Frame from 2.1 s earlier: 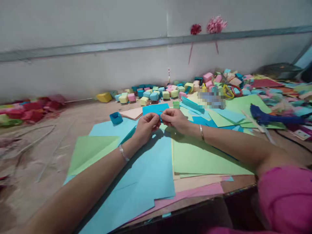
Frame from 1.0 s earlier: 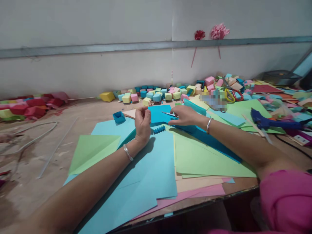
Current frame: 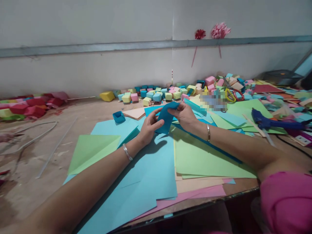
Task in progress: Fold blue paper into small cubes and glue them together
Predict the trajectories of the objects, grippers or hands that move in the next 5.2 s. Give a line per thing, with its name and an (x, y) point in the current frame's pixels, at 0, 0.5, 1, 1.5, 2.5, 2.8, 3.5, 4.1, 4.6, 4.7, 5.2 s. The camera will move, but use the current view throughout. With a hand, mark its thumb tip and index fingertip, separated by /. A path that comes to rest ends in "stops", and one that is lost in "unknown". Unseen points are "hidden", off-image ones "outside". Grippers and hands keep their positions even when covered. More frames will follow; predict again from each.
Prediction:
blue paper rectangle: (166, 117) (172, 130) (165, 121) (168, 126) (169, 99) (168, 106) (165, 120) stops
left hand: (165, 120)/(164, 110) (168, 127)/(169, 125) (159, 121)/(161, 119) (164, 125)/(165, 123) (161, 123)/(158, 122) (157, 123)/(159, 123) (158, 120)/(159, 113) (163, 127)/(160, 123) (158, 121)/(159, 124) (158, 121)/(158, 124) (161, 124)/(160, 124)
right hand: (167, 110)/(171, 108) (175, 103)/(177, 108) (172, 108)/(171, 109) (174, 120)/(174, 119) (180, 101)/(184, 103) (178, 104)/(180, 105) (173, 117)/(169, 116) (175, 115)/(172, 113) (170, 124)/(169, 122) (170, 122)/(169, 121) (173, 119)/(173, 121)

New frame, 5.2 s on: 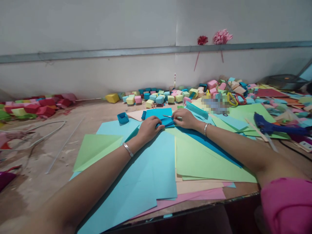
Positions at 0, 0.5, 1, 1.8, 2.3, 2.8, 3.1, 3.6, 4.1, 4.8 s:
left hand: (163, 125)/(162, 125) (160, 121)/(160, 124) (159, 119)/(159, 122) (159, 120)/(160, 122) (158, 120)/(159, 121) (158, 120)/(160, 120) (158, 120)/(160, 120) (157, 121)/(160, 121) (157, 123)/(159, 126) (157, 124)/(158, 125)
right hand: (175, 121)/(174, 123) (171, 124)/(167, 117) (172, 118)/(170, 118) (174, 115)/(172, 116) (173, 116)/(172, 118) (174, 116)/(172, 118) (174, 114)/(174, 118) (178, 119)/(177, 121) stops

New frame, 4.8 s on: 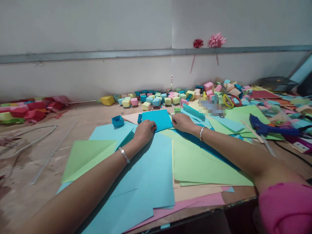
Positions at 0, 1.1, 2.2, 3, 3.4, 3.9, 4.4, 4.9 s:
blue paper rectangle: (161, 127) (163, 125) (162, 125) (159, 128) (159, 127) (159, 117) (159, 121) (159, 122)
left hand: (154, 127)/(155, 129) (157, 129)/(165, 127) (158, 129)/(166, 128) (150, 141)/(149, 146) (152, 140)/(149, 146) (163, 129)/(165, 131) (156, 118)/(152, 126) (152, 117)/(151, 124)
right hand: (175, 122)/(174, 124) (175, 120)/(177, 123) (174, 127)/(174, 129) (172, 126)/(173, 129) (172, 125)/(169, 123) (170, 119)/(168, 118) (165, 125)/(168, 130) (166, 125)/(169, 129)

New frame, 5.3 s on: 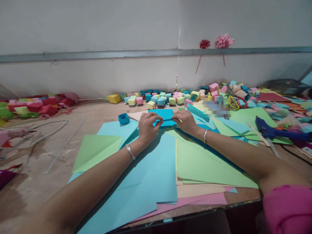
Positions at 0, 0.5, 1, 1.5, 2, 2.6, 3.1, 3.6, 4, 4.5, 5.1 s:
blue paper rectangle: (166, 123) (166, 125) (166, 118) (166, 116) (165, 116) (165, 115) (165, 116) (165, 116) (167, 115) (167, 115) (166, 117)
left hand: (161, 121)/(162, 120) (167, 126)/(168, 126) (159, 118)/(160, 120) (157, 121)/(158, 114) (158, 119)/(153, 112) (161, 120)/(159, 120) (161, 120)/(159, 121) (164, 122)/(164, 120) (166, 120)/(164, 122) (164, 123)/(163, 121) (157, 119)/(158, 115)
right hand: (173, 118)/(172, 120) (170, 126)/(170, 126) (177, 118)/(177, 120) (174, 121)/(171, 109) (173, 121)/(171, 120) (173, 123)/(172, 117) (173, 119)/(174, 118) (175, 115)/(176, 115) (175, 113)/(180, 112) (175, 115)/(180, 110) (178, 115)/(179, 115)

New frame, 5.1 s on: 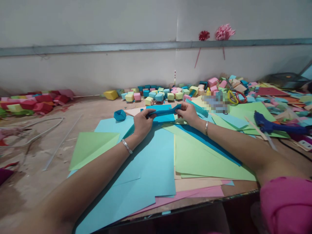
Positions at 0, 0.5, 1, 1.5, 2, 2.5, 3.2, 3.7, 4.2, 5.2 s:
blue paper rectangle: (164, 113) (163, 119) (162, 118) (165, 118) (166, 118) (165, 117) (167, 118) (168, 118) (163, 118) (165, 118)
left hand: (155, 115)/(156, 111) (154, 121)/(158, 118) (153, 121)/(151, 118) (156, 124)/(159, 125) (157, 125)/(157, 127) (161, 125)/(166, 123) (162, 126)/(165, 123) (162, 126)/(166, 123) (154, 126)/(154, 130) (153, 126)/(154, 129)
right hand: (176, 111)/(177, 111) (177, 116)/(176, 116) (176, 116)/(174, 118) (176, 121)/(175, 122) (176, 120)/(177, 123) (173, 121)/(173, 122) (177, 120)/(179, 123) (181, 122)/(181, 125) (173, 122)/(176, 126) (176, 114)/(174, 113)

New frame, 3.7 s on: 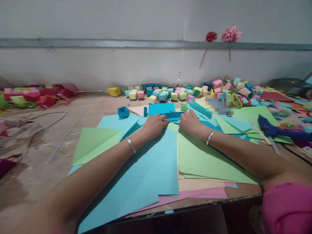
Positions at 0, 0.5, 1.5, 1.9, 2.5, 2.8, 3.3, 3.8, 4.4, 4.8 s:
blue paper rectangle: (171, 117) (166, 117) (168, 117) (171, 107) (166, 111) (168, 117) (168, 119) stops
left hand: (165, 124)/(169, 122) (157, 124)/(157, 128) (156, 125)/(157, 128) (165, 116)/(162, 115) (156, 114)/(161, 112) (164, 115)/(163, 115) (164, 122)/(162, 122) (162, 119)/(159, 124) stops
right hand: (184, 122)/(184, 125) (176, 122)/(178, 125) (179, 113)/(178, 113) (181, 110)/(178, 110) (177, 110)/(174, 107) (178, 113)/(178, 117) (178, 117)/(177, 120) (176, 117)/(179, 119) stops

